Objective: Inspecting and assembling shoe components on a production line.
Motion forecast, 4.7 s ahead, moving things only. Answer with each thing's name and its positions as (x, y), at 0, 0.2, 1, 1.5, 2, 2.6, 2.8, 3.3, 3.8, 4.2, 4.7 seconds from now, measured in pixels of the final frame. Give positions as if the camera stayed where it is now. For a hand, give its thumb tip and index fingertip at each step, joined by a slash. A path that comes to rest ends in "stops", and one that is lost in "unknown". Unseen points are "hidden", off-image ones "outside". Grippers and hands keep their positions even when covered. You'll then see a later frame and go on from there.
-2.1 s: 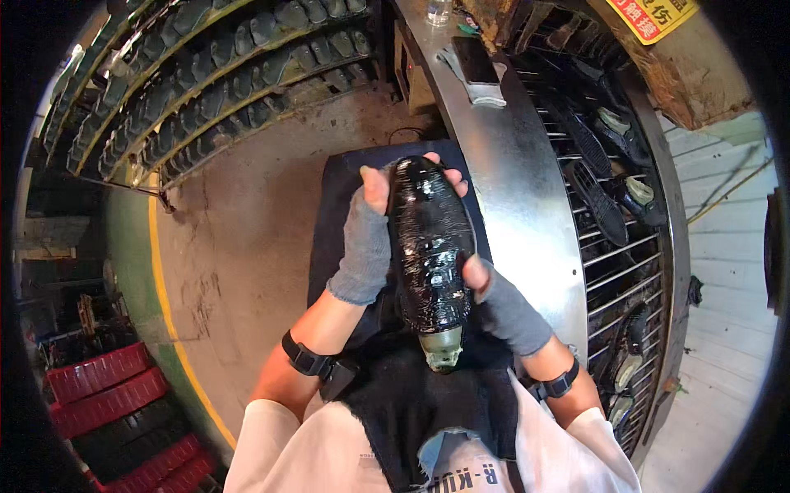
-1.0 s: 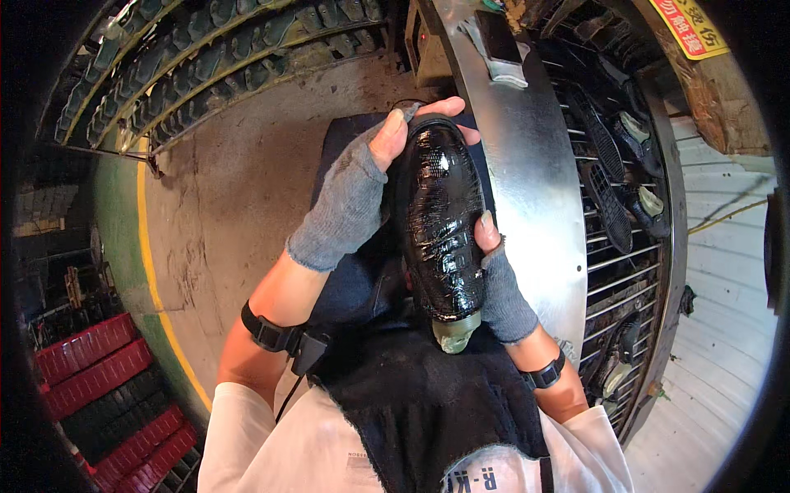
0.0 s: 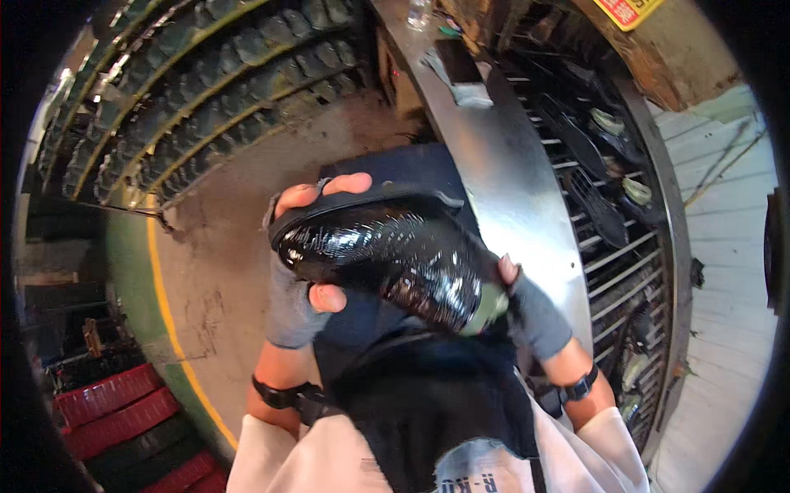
glossy black shoe upper on green last: (389, 261) (480, 253) (446, 316) (464, 371) (452, 280) (379, 245) (388, 269) (407, 280) (432, 272) (431, 271) (406, 182)
black rubber sole: (377, 197) (447, 239) (398, 304) (408, 370) (406, 288) (413, 209) (408, 217) (392, 207) (393, 300) (397, 312) (376, 171)
left hand: (311, 300)/(297, 178) (407, 274)/(429, 196) (400, 323)/(404, 264) (389, 307)/(414, 331) (380, 210)/(411, 245) (302, 208)/(383, 202) (307, 233)/(384, 216) (380, 274)/(389, 230) (382, 160)/(416, 147) (405, 191)/(375, 143) (384, 210)/(390, 199)
right hand: (507, 250)/(466, 262) (526, 234)/(511, 188) (427, 359)/(432, 273) (440, 408)/(445, 324) (486, 232)/(448, 243) (388, 393)/(377, 347) (396, 288)/(429, 201) (399, 296)/(401, 185) (423, 269)/(413, 227) (445, 265)/(426, 270) (422, 198)/(425, 213)

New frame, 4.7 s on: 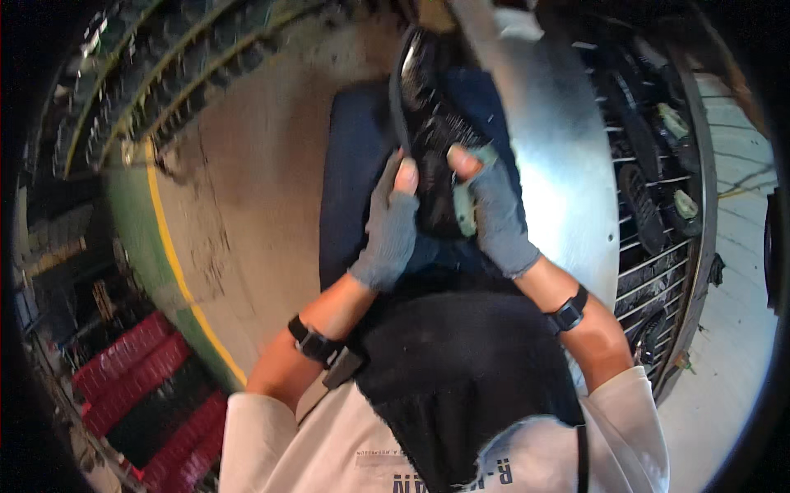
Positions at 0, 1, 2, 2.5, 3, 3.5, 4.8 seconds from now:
glossy black shoe upper on green last: (438, 136) (650, 335) stops
glossy black shoe upper on green last: (685, 212) (685, 212) (683, 242) (507, 243) (553, 245) (460, 259) (424, 323)
black rubber sole: (642, 210) (652, 235) (459, 189) (445, 273) (449, 220) (410, 190) (381, 177)
left hand: (410, 169)/(414, 150) (425, 182)/(433, 191) (426, 189)/(430, 177) (459, 129)/(460, 92) (474, 140)/(471, 115) (374, 103)/(456, 76) (364, 389)/(306, 198)
right hand: (457, 157)/(458, 173) (618, 204)/(647, 181) (678, 214)/(671, 211) (517, 280)/(499, 201) (579, 225)/(515, 210) (517, 209)/(455, 203) (535, 264)/(490, 256)

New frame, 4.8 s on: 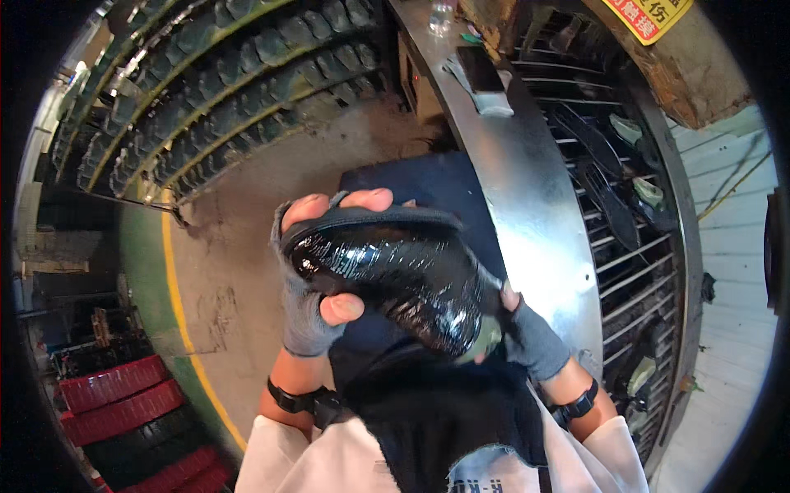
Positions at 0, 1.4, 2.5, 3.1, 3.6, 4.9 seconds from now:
glossy black shoe upper on green last: (395, 274) (440, 329) (405, 276) (396, 252) (402, 247) (409, 176)
black rubber sole: (377, 217) (435, 329) (423, 343) (420, 193) (418, 172) (404, 182)
left hand: (350, 338)/(324, 194) (423, 338)/(436, 280) (370, 213)/(395, 199) (335, 228)/(402, 216) (401, 267)/(376, 217) (396, 206)/(406, 199)
right hand: (506, 280)/(470, 284) (450, 385)/(461, 287) (491, 203)/(426, 238) (409, 281)/(439, 194) (422, 271)/(429, 186) (443, 201)/(428, 199)

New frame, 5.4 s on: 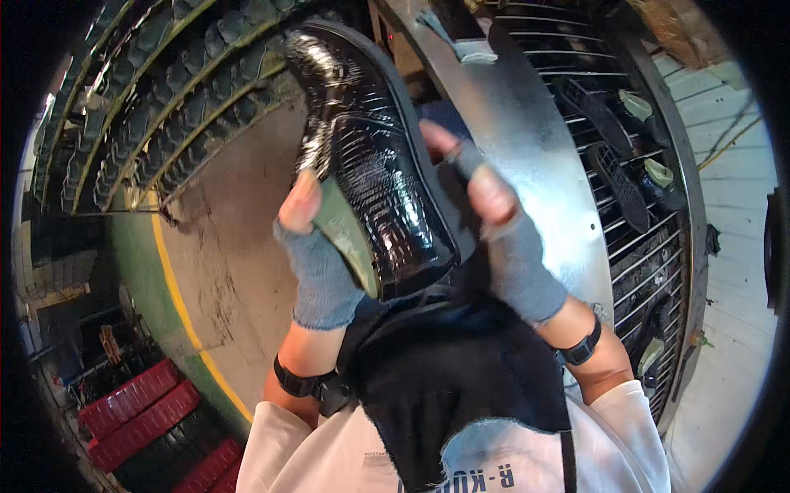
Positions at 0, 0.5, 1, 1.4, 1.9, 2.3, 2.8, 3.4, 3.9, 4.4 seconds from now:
glossy black shoe upper on green last: (368, 173) (358, 206) (393, 194) (429, 174) (484, 256) (496, 239) (437, 191) (434, 181) (445, 164) (444, 160)
black rubber sole: (426, 154) (415, 193) (445, 173) (400, 214) (465, 237) (474, 213) (396, 191) (396, 189) (410, 159) (412, 157)
thin metal awl tool: hidden hidden hidden hidden hidden (485, 8) (541, 203) (495, 206) (511, 189) (506, 172)
left hand: (303, 173)/(397, 127) (279, 209)/(382, 159) (325, 214)/(393, 155) (306, 168)/(358, 145) (457, 251)/(456, 203) (457, 238)/(464, 193) (396, 201)/(386, 171) (430, 163)/(416, 127) (444, 163)/(421, 130) (444, 164)/(420, 126)
right hand: (474, 186)/(433, 134) (459, 189)/(403, 178) (460, 238)/(454, 176) (494, 246)/(483, 146) (474, 43)/(472, 44) (480, 9)/(493, 15) (538, 193)/(518, 192) (528, 229)/(509, 214) (542, 204)/(520, 188) (558, 181)/(523, 165)

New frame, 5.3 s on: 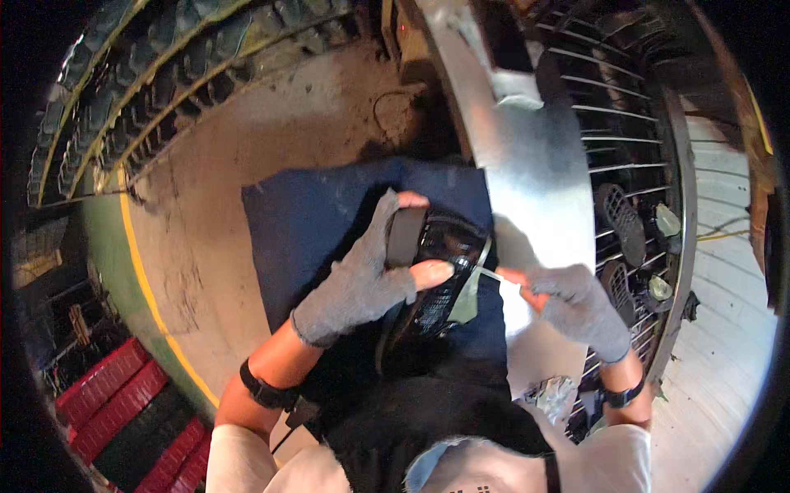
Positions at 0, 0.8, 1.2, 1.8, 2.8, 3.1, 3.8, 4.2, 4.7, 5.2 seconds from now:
glossy black shoe upper on green last: (438, 290) (445, 293) (623, 360) (607, 413) stops
black rubber sole: (399, 265) (402, 279) (589, 330) hidden hidden hidden hidden hidden hidden hidden
glossy black shoe upper on green last: (658, 295) (658, 295) (658, 295) (658, 295) (641, 333) (569, 349) (524, 372) (445, 374) (440, 420) (424, 446)
black rubber sole: (618, 293) (618, 293) (618, 293) (611, 307) (447, 323) (451, 379) (434, 350) (396, 410) (400, 447) (410, 376)
left hand: (444, 272)/(420, 208) (432, 253)/(426, 212) (562, 331)/(573, 254) (418, 304)/(428, 280) (424, 330)/(423, 301) (489, 343)/(493, 280) (482, 279)/(473, 239) (357, 386)/(454, 277) (410, 488)/(464, 346) (425, 490)/(408, 404)
right hand: (541, 300)/(528, 290) (551, 78)/(550, 61) (627, 363)/(616, 305) (597, 323)/(630, 303) (653, 316)/(645, 307) (559, 382)/(564, 341) (562, 372)/(507, 336) (499, 363)/(432, 336) (495, 378)/(435, 346) (477, 422)/(422, 379)

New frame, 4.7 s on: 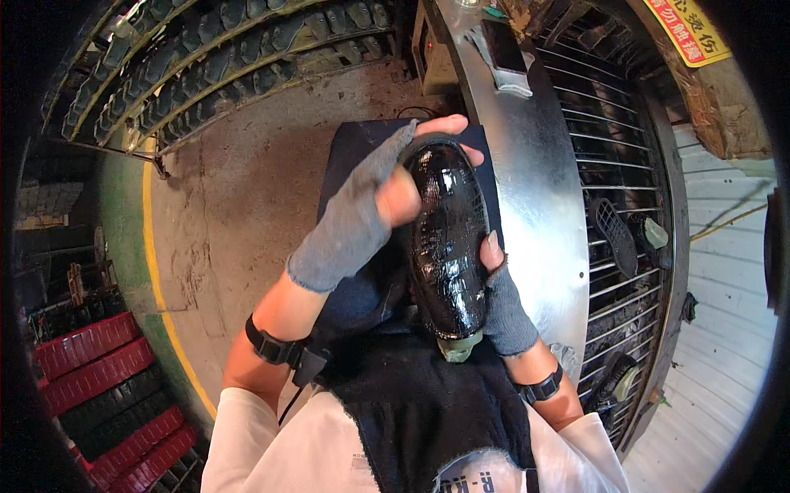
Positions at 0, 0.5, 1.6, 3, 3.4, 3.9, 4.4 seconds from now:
glossy black shoe upper on green last: (447, 246) (428, 259) (483, 260) (420, 364) (404, 242) (450, 268) (454, 260)
black rubber sole: (411, 185) (420, 184) (441, 245) hidden (445, 181) (444, 169) (407, 285)
left hand: (421, 184)/(458, 123) (435, 278)/(419, 147) (456, 254)/(449, 208) (404, 165)/(422, 168) (335, 180)/(410, 180) (429, 274)/(419, 190) (436, 113)/(469, 124)
right hand: (496, 228)/(440, 228) (484, 252)/(428, 248) (457, 305)/(478, 231) (421, 437)/(414, 324) (428, 309)/(464, 210) (445, 279)/(461, 155) (460, 233)/(422, 214)

